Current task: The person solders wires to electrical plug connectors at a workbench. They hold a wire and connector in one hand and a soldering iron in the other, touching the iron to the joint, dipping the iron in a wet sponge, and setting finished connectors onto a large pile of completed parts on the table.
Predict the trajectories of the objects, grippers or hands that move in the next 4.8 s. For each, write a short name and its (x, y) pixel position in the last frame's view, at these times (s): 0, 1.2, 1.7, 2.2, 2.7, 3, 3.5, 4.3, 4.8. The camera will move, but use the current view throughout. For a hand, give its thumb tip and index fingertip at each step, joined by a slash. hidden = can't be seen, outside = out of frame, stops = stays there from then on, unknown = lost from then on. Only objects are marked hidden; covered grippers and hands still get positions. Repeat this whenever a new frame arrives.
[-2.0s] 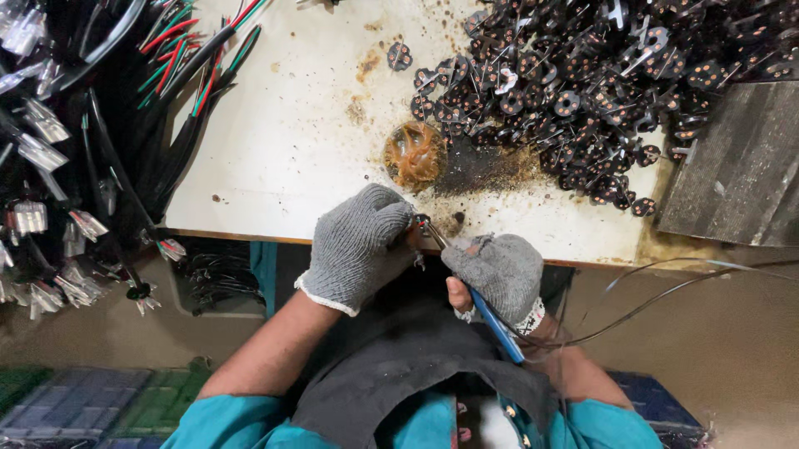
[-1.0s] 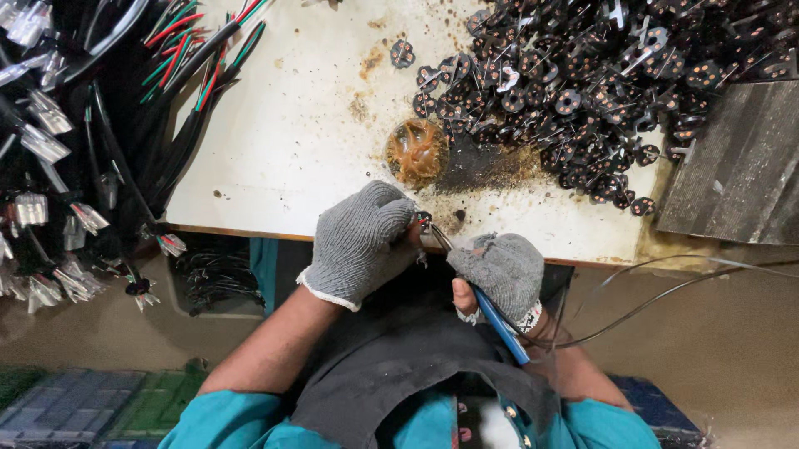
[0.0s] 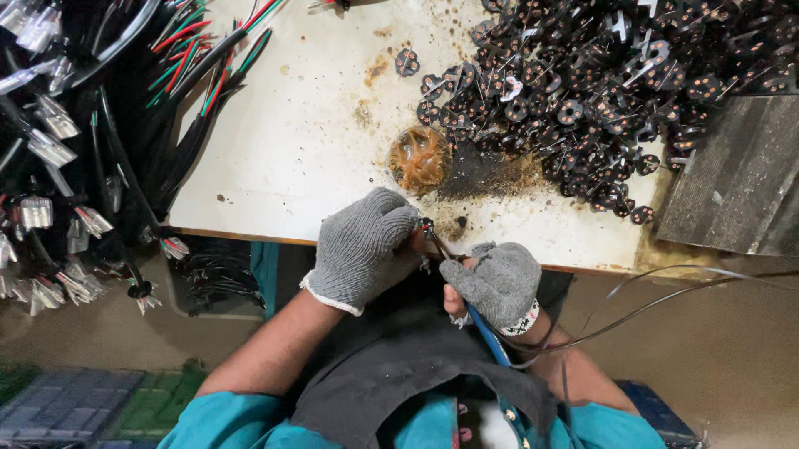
blue-handled soldering iron: (469, 302) (505, 194) (530, 239) (475, 244) (475, 263) (493, 258) (500, 261) (483, 245) (483, 248)
black cable with round connector: (421, 229) (422, 228) (420, 229) (423, 228) (423, 226) (424, 231) (396, 253) outside outside
black cable with colored wires: hidden hidden hidden hidden hidden hidden hidden (125, 187) (149, 195)
round black connector: hidden (466, 158) (478, 205) (462, 211) (456, 219) stops
left hand: (418, 239)/(412, 230) (421, 233)/(417, 224) (417, 235)/(410, 228) (420, 234)/(413, 228) (420, 229)/(414, 223) (417, 241)/(409, 233) (381, 277)/(378, 244) (323, 177)/(323, 168) (161, 176)/(127, 165)
right hand: (448, 287)/(442, 274) (476, 159)/(494, 141) (478, 222)/(495, 217) (463, 234)/(460, 217) (443, 241)/(450, 234) (445, 249)/(462, 227) (439, 257)/(467, 243) (452, 228)/(460, 225) (444, 231)/(455, 212)

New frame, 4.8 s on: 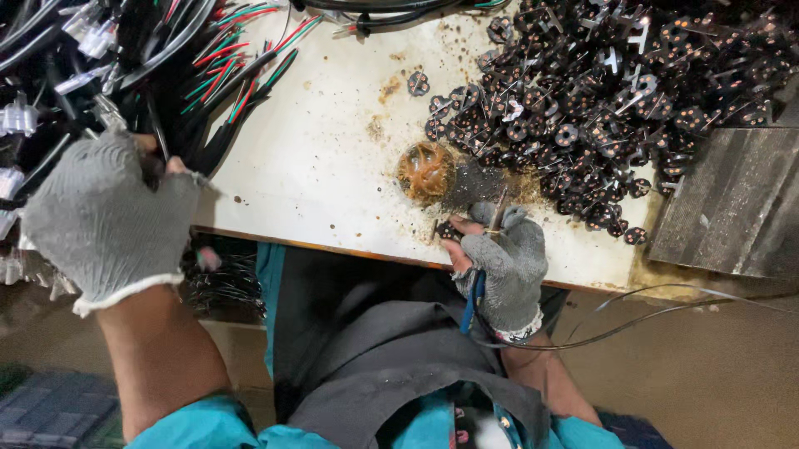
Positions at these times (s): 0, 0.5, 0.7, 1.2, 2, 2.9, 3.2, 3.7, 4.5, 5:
blue-handled soldering iron: (483, 262) (531, 293) (520, 291) (505, 279) (518, 286) (516, 287) (522, 285) (520, 278) stops
black cable with colored wires: (175, 193) (410, 284) (406, 291) (425, 277) (431, 267) (430, 270) (424, 275) (425, 272) stops
left hand: (185, 178)/(156, 166) (366, 308)/(371, 289) (360, 320)/(371, 291) (428, 286)/(423, 277) (431, 274)/(429, 268) (431, 279)/(424, 271) (431, 286)/(436, 248) (432, 279)/(431, 275) (433, 278)/(431, 271) (438, 271)/(436, 266)
right hand: (446, 243)/(458, 226) (477, 281)/(476, 272) (455, 287)/(456, 277) (443, 278)/(457, 267) (456, 275)/(465, 269) (462, 277)/(466, 268) (467, 284)/(468, 277) (469, 279)/(472, 263) (453, 277)/(484, 260) (456, 273)/(492, 258)

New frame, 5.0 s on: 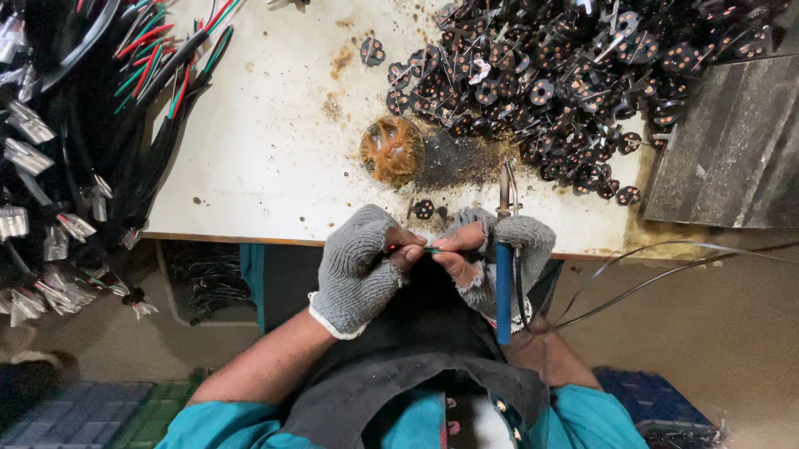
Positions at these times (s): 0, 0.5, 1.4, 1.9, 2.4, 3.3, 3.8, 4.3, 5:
blue-handled soldering iron: (503, 254) (502, 252) (470, 244) (477, 250) (483, 284) (474, 297) (475, 291) (482, 293) (476, 288)
black cable with colored wires: (402, 251) (404, 251) (340, 191) (375, 240) (399, 239) (404, 240) (407, 235) (406, 233) (403, 228)
left hand: (419, 253)/(416, 247) (421, 262)/(415, 252) (370, 189)/(355, 186) (394, 235)/(384, 235) (403, 246)/(404, 230) (405, 244)/(399, 229) (410, 240)/(401, 228) (405, 241)/(400, 227) (406, 236)/(401, 219)
right hand: (441, 252)/(476, 233) (441, 254)/(456, 238) (428, 225)/(443, 227) (426, 258)/(438, 228) (446, 284)/(458, 249) (453, 282)/(446, 265) (449, 278)/(444, 260) (455, 282)/(450, 262) (453, 277)/(446, 255)

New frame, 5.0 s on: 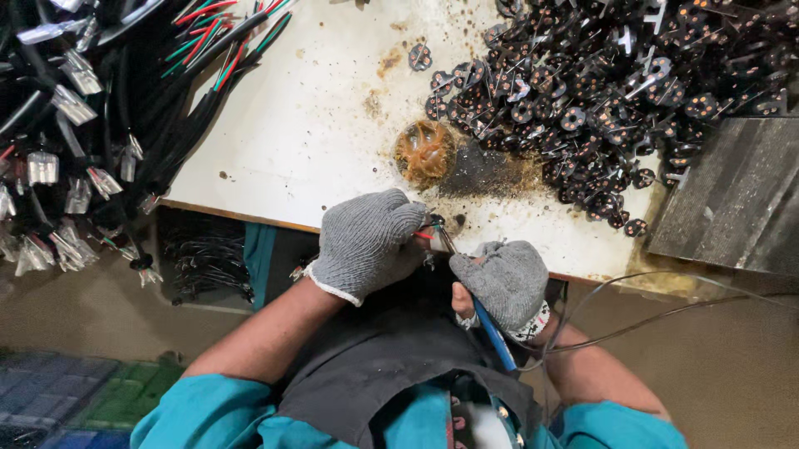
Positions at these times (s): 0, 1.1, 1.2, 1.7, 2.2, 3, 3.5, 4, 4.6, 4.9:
blue-handled soldering iron: (478, 302) (514, 264) (495, 255) (496, 243) (495, 248) (501, 268) (506, 266) (505, 262) (500, 265) (514, 253)
black cable with colored wires: (419, 233) (420, 233) (420, 233) (422, 233) (418, 233) (419, 247) (414, 246) (418, 245) (417, 249) (349, 168)
round black connector: (434, 222) (436, 221) (436, 222) (438, 225) (438, 218) (437, 207) (421, 196) (434, 208) (433, 211) (367, 122)
left hand: (420, 241)/(419, 224) (420, 239)/(421, 226) (420, 237)/(419, 227) (421, 238)/(421, 225) (424, 252)/(422, 226) (425, 260)/(426, 249) (427, 260)/(423, 247) (429, 257)/(421, 249) (429, 262)/(417, 257) (386, 176)/(357, 183)
right hand: (456, 288)/(453, 266) (471, 244)/(480, 234) (466, 233)/(473, 225) (445, 233)/(478, 210) (431, 237)/(440, 236) (443, 253)/(464, 247) (447, 254)/(463, 247) (439, 262)/(451, 243) (440, 261)/(447, 251) (466, 232)/(477, 229)

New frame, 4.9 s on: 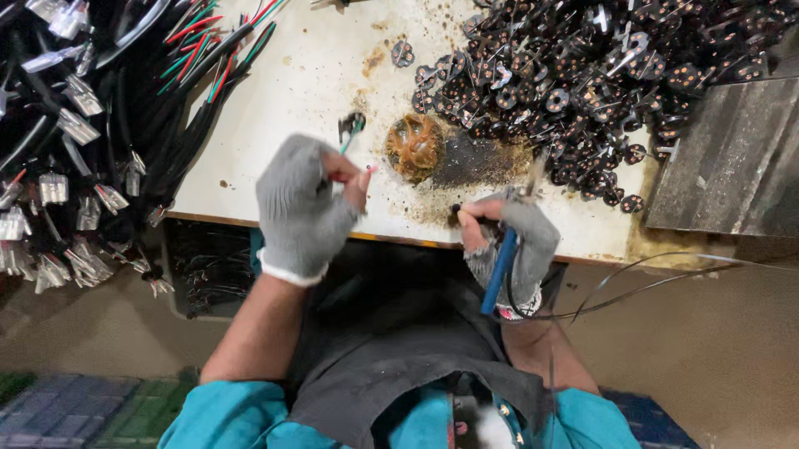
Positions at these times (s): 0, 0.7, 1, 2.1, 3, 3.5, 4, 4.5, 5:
blue-handled soldering iron: (509, 239) (496, 242) (496, 241) (468, 251) (478, 268) (475, 293) (467, 299) (483, 291) (470, 303)
black cable with colored wires: (340, 168) (349, 150) (352, 149) (409, 226) (411, 221) stops
round black connector: (353, 122) (365, 111) (368, 110) (424, 222) stops
left hand: (377, 174)/(349, 182) (372, 159)/(361, 155) (374, 157)/(362, 154) (407, 246)/(401, 229) (414, 225)/(406, 219) (413, 232)/(406, 225) stops
right hand: (461, 223)/(471, 218) (450, 220)/(481, 213) (450, 217)/(475, 211) (430, 231)/(434, 213) (433, 265)/(446, 226) (450, 276)/(448, 261) (443, 281)/(439, 269) (458, 270)/(453, 256) (447, 280)/(446, 281)

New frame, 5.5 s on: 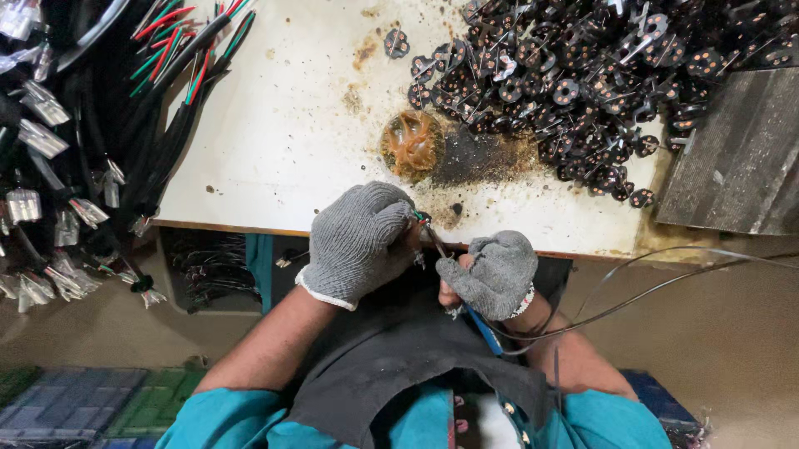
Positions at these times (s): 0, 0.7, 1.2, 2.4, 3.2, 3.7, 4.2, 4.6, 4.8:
blue-handled soldering iron: (463, 297) (492, 281) (555, 165) (484, 248) (470, 252) (507, 228) (480, 244) stops
black cable with colored wires: (412, 218) (414, 221) (414, 219) (413, 216) (365, 240) (364, 126) outside stops
black cable with colored wires: hidden hidden hidden hidden hidden hidden (172, 79) (91, 112) (23, 256)
left hand: (415, 231)/(404, 224) (415, 227)/(406, 222) (415, 221)/(408, 219) (415, 220)/(405, 217) (342, 259)/(341, 224) (465, 46)/outside (193, 155)/(149, 129) (114, 130)/(99, 138) outside
right hand: (441, 271)/(450, 279) (462, 270)/(468, 247) (514, 148)/(541, 135) (458, 221)/(462, 215) (435, 224)/(441, 220) (458, 198)/(490, 185) (456, 224)/(455, 224) stops

